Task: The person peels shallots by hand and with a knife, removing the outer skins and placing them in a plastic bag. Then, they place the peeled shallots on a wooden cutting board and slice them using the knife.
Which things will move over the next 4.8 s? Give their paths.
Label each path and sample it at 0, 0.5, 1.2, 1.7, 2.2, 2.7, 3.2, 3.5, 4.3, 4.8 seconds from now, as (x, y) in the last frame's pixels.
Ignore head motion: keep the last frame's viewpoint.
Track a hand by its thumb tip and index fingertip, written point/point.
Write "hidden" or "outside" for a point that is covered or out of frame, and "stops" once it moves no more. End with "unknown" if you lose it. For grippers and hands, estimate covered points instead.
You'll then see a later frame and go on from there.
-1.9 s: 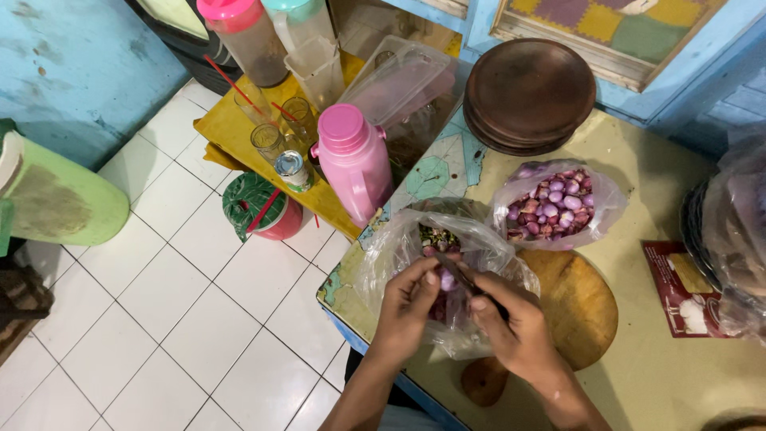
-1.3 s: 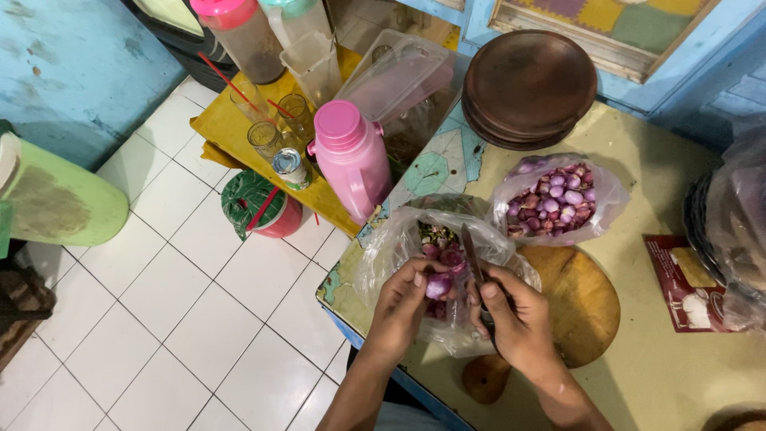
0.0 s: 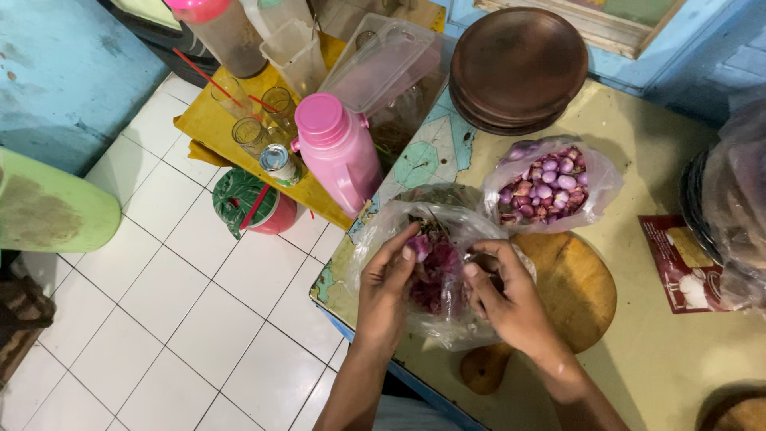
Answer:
black-handled kitchen knife: (475, 271) (465, 287) (465, 287) (469, 290) (468, 289) (493, 258) (473, 267) (469, 267) (460, 288) (471, 293)
purple shallot: (419, 248) (436, 252) (438, 253) (434, 252) (439, 252) (429, 258) (417, 257) (422, 257) (438, 253) (434, 260)
left hand: (409, 250)/(418, 226) (431, 261)/(434, 232) (434, 271)/(437, 245) (429, 265)/(430, 237) (439, 277)/(439, 250) (417, 260)/(432, 246) (398, 249)/(420, 245) (409, 256)/(426, 244) (429, 270)/(432, 247) (433, 269)/(438, 245)
right hand: (468, 270)/(470, 250) (457, 297)/(457, 249) (456, 296)/(454, 259) (462, 300)/(463, 254) (458, 300)/(457, 260) (487, 265)/(479, 245) (460, 269)/(454, 250) (463, 269)/(466, 251) (457, 297)/(452, 262) (473, 284)/(455, 260)

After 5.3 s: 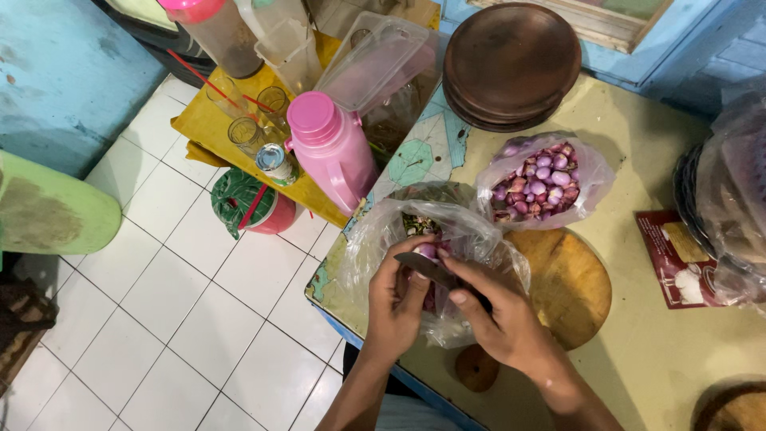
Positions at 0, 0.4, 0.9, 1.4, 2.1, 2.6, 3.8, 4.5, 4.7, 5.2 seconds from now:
black-handled kitchen knife: (458, 285) (470, 278) (471, 289) (467, 281) (480, 275) (464, 288) (461, 281) (467, 282) (465, 279) (471, 277)
purple shallot: (426, 254) (427, 259) (427, 251) (420, 256) (409, 250) (408, 249) (423, 253) (428, 251) (426, 250) (437, 253)
left hand: (428, 268)/(431, 241) (431, 268)/(433, 243) (422, 259)/(432, 241) (427, 263)/(427, 234) (396, 249)/(415, 239) (409, 257)/(415, 234) (425, 267)/(428, 244) (427, 266)/(428, 241) (429, 265)/(430, 241) (433, 262)/(440, 241)
right hand: (455, 295)/(451, 259) (464, 281)/(456, 254) (479, 271)/(450, 261) (476, 265)/(454, 248) (490, 255)/(466, 239) (461, 266)/(447, 278) (455, 288)/(448, 249) (460, 289)/(453, 246) (458, 286)/(450, 245) (482, 272)/(457, 259)

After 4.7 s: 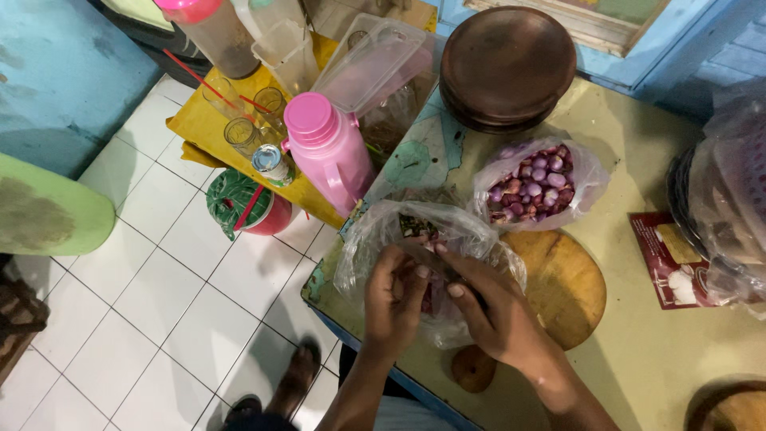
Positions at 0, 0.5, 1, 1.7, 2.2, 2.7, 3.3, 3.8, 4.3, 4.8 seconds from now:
black-handled kitchen knife: (461, 281) (467, 279) (506, 278) (605, 347) (608, 354) (550, 345) (515, 335) (611, 333) (619, 331) (630, 343)
purple shallot: (423, 253) (433, 255) (478, 250) (566, 292) (576, 300) (506, 270) (466, 267) (468, 272) (410, 252) (449, 262)
clear plastic bag of peels and scraps: (427, 269) (427, 269) (427, 269) (427, 269) (427, 269) (427, 269) (427, 269) (434, 269) (437, 269) (455, 272)
left hand: (425, 267)/(426, 243) (430, 264)/(436, 243) (477, 260)/(478, 238) (559, 295)/(571, 286) (572, 305)/(586, 299) (498, 272)/(512, 274) (465, 276)/(468, 257) (468, 276)/(471, 254) (414, 257)/(418, 240) (448, 268)/(448, 256)
right hand: (454, 288)/(446, 247) (478, 274)/(453, 261) (512, 270)/(494, 247) (635, 336)/(592, 316) (632, 346)/(601, 316) (567, 329)/(536, 311) (496, 324)/(502, 306) (575, 319)/(619, 314) (576, 316)/(613, 320) (592, 323)/(628, 320)

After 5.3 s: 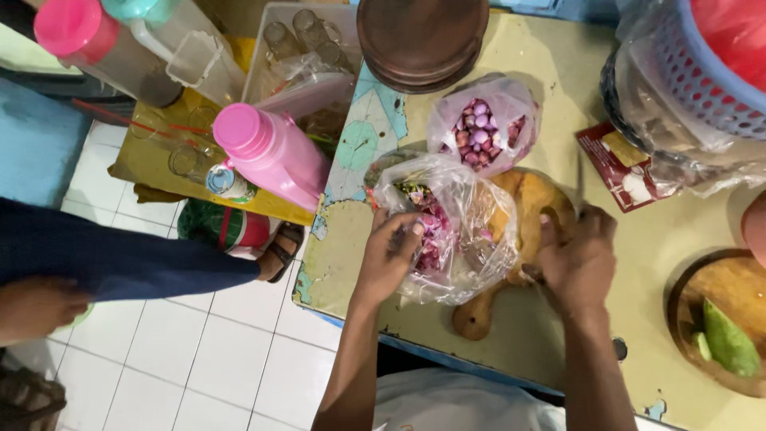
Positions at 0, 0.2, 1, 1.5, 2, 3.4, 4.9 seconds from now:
black-handled kitchen knife: (582, 215) (579, 217) (596, 231) (647, 235) (570, 243) (591, 281) (545, 252)
purple shallot: (420, 223) (422, 223) (455, 228) (424, 229) (398, 238) (391, 229) (479, 205)
clear plastic bag of peels and scraps: (444, 227) (447, 227) (469, 228) (457, 234) (447, 235) (465, 219) (468, 217)
round wooden cutting board with handle: (521, 225) (522, 226) (519, 239) (577, 243) (573, 234) stops
left hand: (421, 227)/(422, 220) (423, 228)/(423, 221) (452, 233)/(448, 222) (420, 236)/(423, 229) (396, 241)/(395, 233) (390, 240)/(388, 224) (472, 207)/(480, 194)
right hand: (542, 220)/(569, 207) (531, 226)/(577, 218) (547, 231)/(574, 222) (608, 235)/(636, 233) (521, 234)/(541, 221) (553, 284)/(574, 271) (524, 245)/(533, 210)

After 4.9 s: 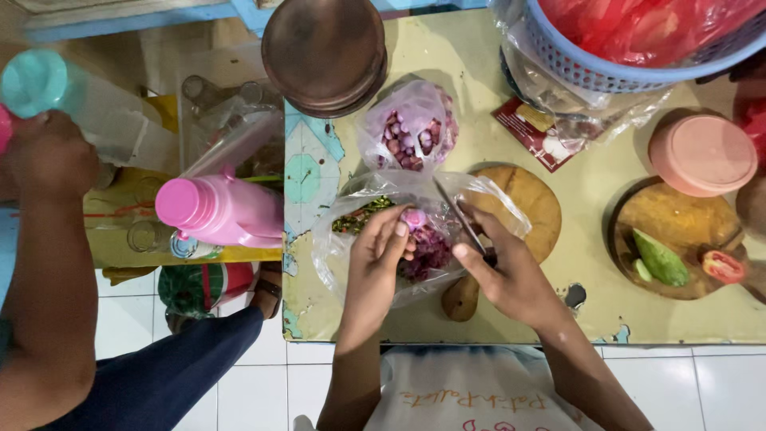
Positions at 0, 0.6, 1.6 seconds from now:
black-handled kitchen knife: (481, 247) (456, 245) (474, 244)
purple shallot: (412, 219) (422, 211) (421, 233)
left hand: (404, 224)/(410, 207) (422, 222)/(419, 205) (412, 230)/(425, 224)
right hand: (460, 246)/(462, 209) (445, 254)/(446, 208) (477, 228)/(453, 216)

